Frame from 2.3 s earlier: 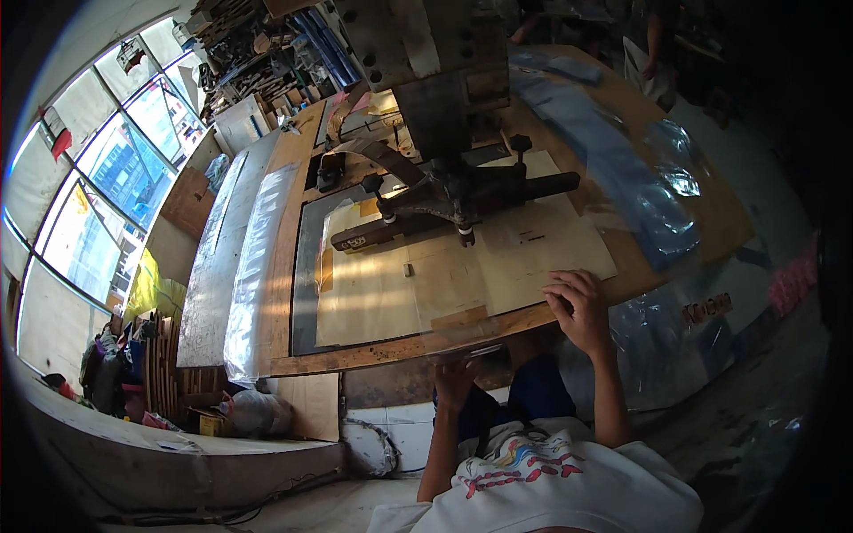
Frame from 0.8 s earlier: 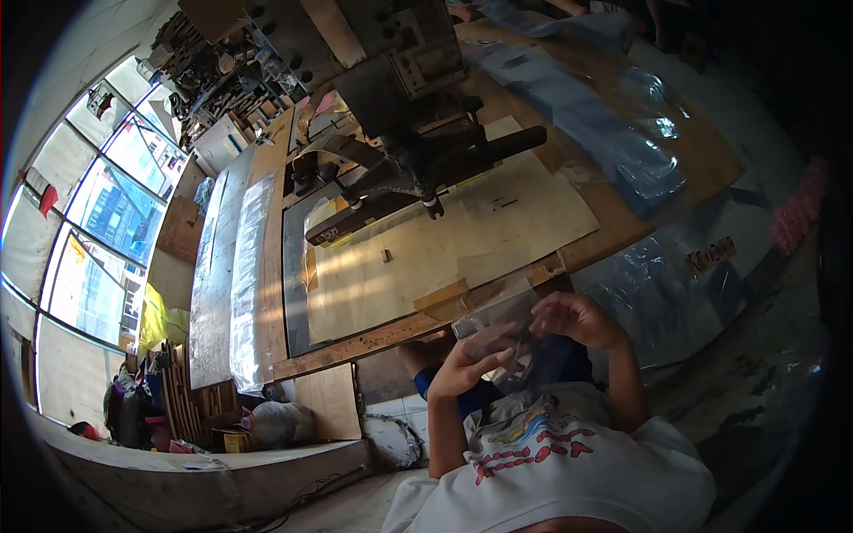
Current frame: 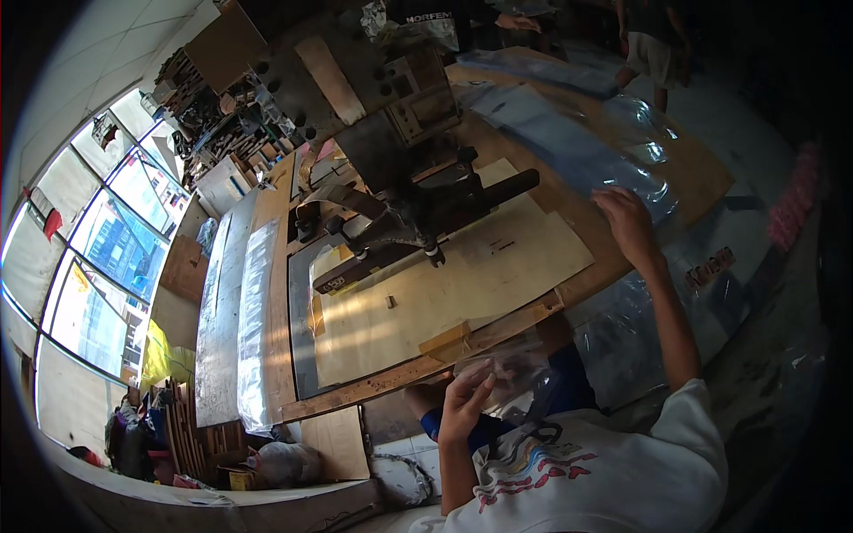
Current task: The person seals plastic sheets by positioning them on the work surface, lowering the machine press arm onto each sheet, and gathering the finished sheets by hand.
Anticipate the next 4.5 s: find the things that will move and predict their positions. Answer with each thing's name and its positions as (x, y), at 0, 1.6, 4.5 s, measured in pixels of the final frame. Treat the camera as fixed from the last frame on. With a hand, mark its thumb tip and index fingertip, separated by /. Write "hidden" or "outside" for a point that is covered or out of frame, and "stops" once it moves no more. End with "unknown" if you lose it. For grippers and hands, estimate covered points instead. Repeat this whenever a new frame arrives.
long clear plastic sheet: (480, 333) (491, 328) (501, 301)
long clear plastic sheet: (573, 147) (725, 50) (622, 27)
left hand: (488, 379)/(490, 358) (493, 357)/(498, 353) (543, 308)/(542, 287)

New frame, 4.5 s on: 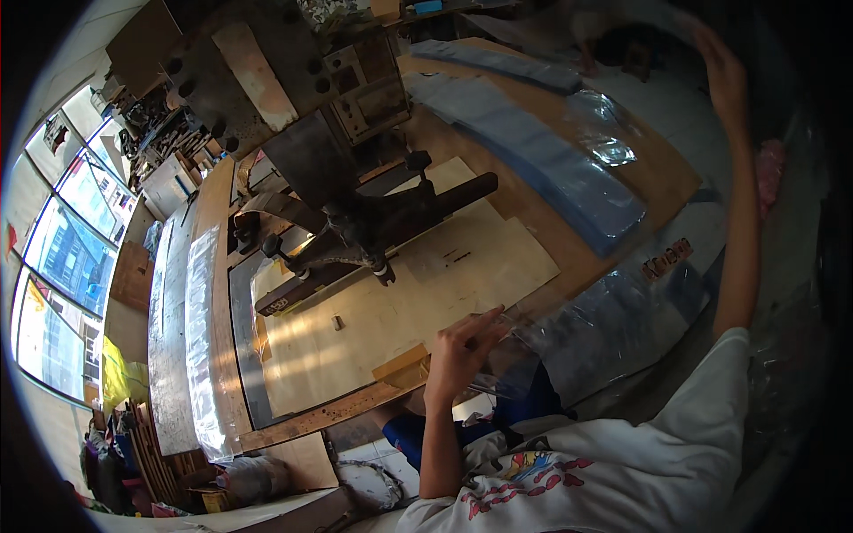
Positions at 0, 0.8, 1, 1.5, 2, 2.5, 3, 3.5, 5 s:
long clear plastic sheet: (460, 320) (463, 322) (463, 322) (459, 322) (459, 319) (466, 317) (458, 319) (494, 329) (578, 164)
long clear plastic sheet: (606, 24) (562, 164) (564, 180) (580, 169) (588, 77) (546, 101) (520, 140) (534, 162) hidden
left hand: (507, 326)/(505, 303) (498, 332)/(496, 308) (498, 336)/(498, 309) (497, 331)/(498, 305) (501, 336)/(498, 304) (502, 334)/(493, 300) (502, 333)/(493, 297) (510, 319)/(508, 279) (499, 76)/(470, 51)
right hand: (710, 41)/(703, 26) (621, 231)/(611, 228) (630, 257)/(620, 249) (597, 153)/(604, 141) (624, 61)/(615, 37) (554, 53)/(534, 33) (538, 166)/(529, 152) (596, 296)/(579, 280) (656, 197)/(650, 190)

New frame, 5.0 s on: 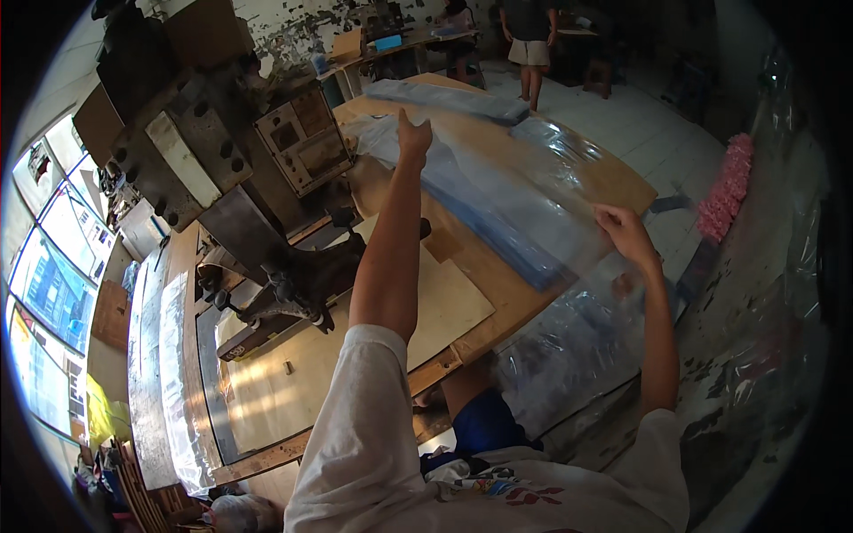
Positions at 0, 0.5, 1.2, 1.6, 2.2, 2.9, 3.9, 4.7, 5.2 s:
long clear plastic sheet: (513, 193) (496, 200) (487, 191) (499, 202) (497, 205) (481, 194) (473, 184) (453, 187) (453, 187)
long clear plastic sheet: hidden hidden hidden hidden hidden hidden hidden (157, 399) (168, 381)
left hand: (430, 113)/(401, 90) (486, 183)/(447, 169) (476, 186)/(435, 180) (476, 184)/(435, 183) (484, 184)/(439, 184) (488, 188)/(445, 181) (484, 188)/(443, 176) (432, 465)/(458, 436) (194, 446)/(187, 453)
right hand: (598, 216)/(593, 209) (557, 192)/(556, 192) (511, 174)/(521, 168) (540, 205)/(551, 187) (600, 239)/(597, 228) (587, 229)/(583, 219) (564, 229)/(562, 226) (614, 268)/(608, 257) (530, 288)/(515, 295)

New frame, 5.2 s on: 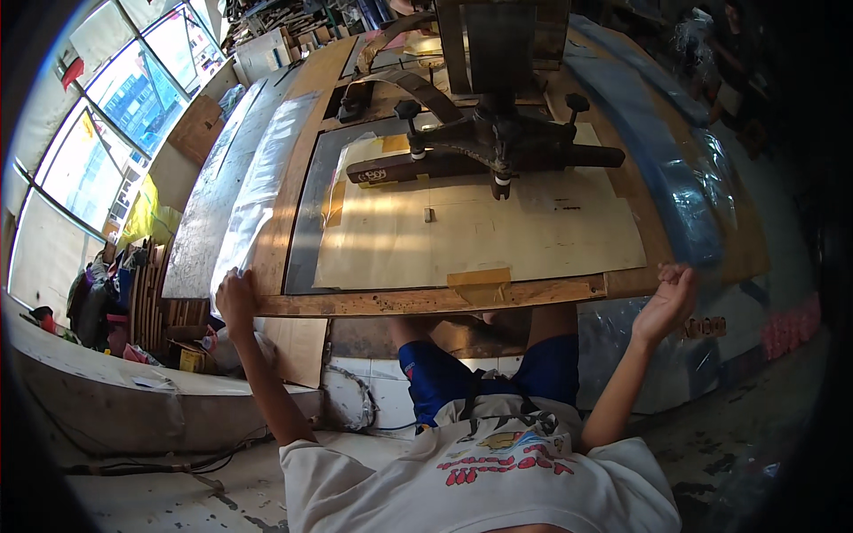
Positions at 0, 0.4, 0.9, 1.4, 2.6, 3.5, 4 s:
long clear plastic sheet: (260, 187) (300, 198) (362, 292) (355, 321) (479, 255) (473, 248) (463, 250)
left hand: (250, 264)/(236, 269) (316, 283)/(304, 282) (401, 361)/(420, 334) (349, 323)/(290, 270) (489, 319)/(491, 305) (477, 316)/(472, 294) (466, 348)/(465, 339)
right hand: (690, 270)/(674, 268) (498, 282)/(467, 273) (482, 353)/(466, 344) (545, 357)/(539, 326) (491, 241)/(491, 209) (465, 262)/(471, 218) (471, 271)/(471, 229)

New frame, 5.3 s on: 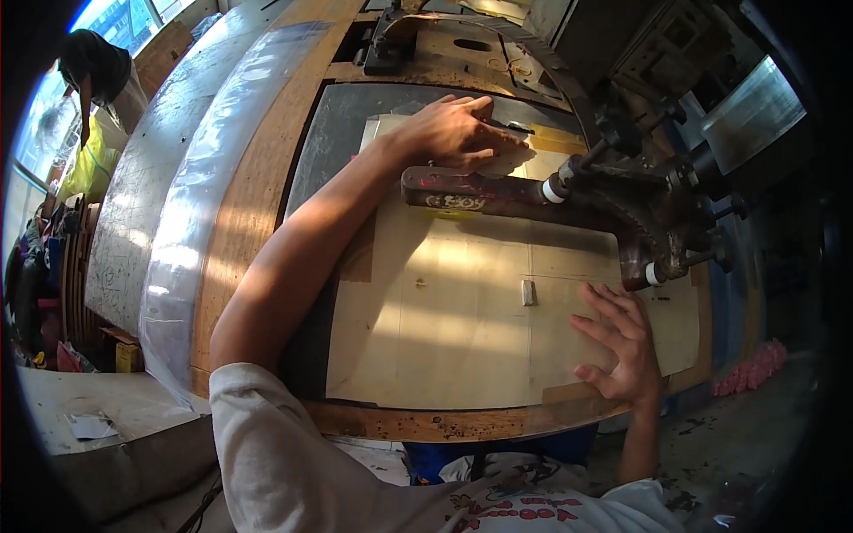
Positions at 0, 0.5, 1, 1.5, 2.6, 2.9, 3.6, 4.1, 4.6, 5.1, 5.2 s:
left hand: (489, 148)/(514, 131) (498, 156)/(526, 139) (491, 149)/(518, 132) (495, 157)/(518, 137) (482, 144)/(511, 126) (485, 139)/(495, 122) (480, 145)/(497, 126) (478, 143)/(494, 122) (478, 147)/(498, 123) (483, 144)/(485, 122) (486, 142)/(488, 123)
right hand: (571, 369)/(576, 317) (568, 362)/(572, 305) (577, 375)/(578, 328) (577, 398)/(587, 345) (577, 400)/(583, 350) (577, 395)/(581, 346) (566, 425)/(557, 391) (557, 426)/(551, 389) unknown

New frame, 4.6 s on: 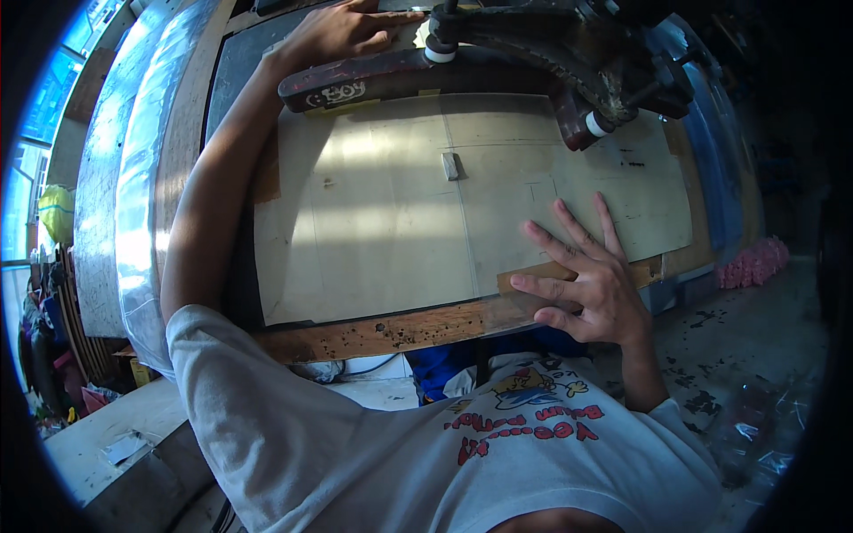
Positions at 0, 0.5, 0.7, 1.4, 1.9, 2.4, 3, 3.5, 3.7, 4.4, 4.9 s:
long clear plastic sheet: (513, 213) (514, 213) (513, 211) (515, 209) (519, 214) (528, 210) (470, 177) (469, 179) stops
left hand: (381, 42)/(400, 15) (386, 38)/(389, 19) (389, 35)/(391, 19) (394, 32)/(399, 19) (392, 37)/(391, 26) (188, 84)/(195, 81) (460, 317)/(443, 296) (448, 256)/(433, 239) (442, 254)/(435, 247) (440, 252)/(429, 245) (437, 256)/(428, 244)

